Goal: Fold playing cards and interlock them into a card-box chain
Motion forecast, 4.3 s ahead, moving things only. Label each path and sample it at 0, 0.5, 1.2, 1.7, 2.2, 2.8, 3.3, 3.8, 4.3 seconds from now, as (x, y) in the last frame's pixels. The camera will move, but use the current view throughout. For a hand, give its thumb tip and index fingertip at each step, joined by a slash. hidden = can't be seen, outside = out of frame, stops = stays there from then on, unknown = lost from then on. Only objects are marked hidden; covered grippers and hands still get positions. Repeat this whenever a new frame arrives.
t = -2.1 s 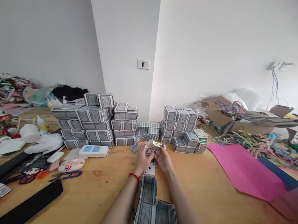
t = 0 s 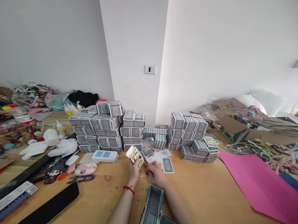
green and white playing card box: (136, 157) (139, 157) (143, 157) (149, 159) (152, 164) (156, 168) (155, 166) stops
right hand: (149, 172)/(145, 174) (151, 169)/(146, 171) (163, 160)/(164, 159) (168, 160)/(170, 157) (158, 163)/(159, 163) (157, 167)/(160, 163) (156, 168)/(158, 165) (157, 167)/(158, 167) (158, 164)/(160, 165)

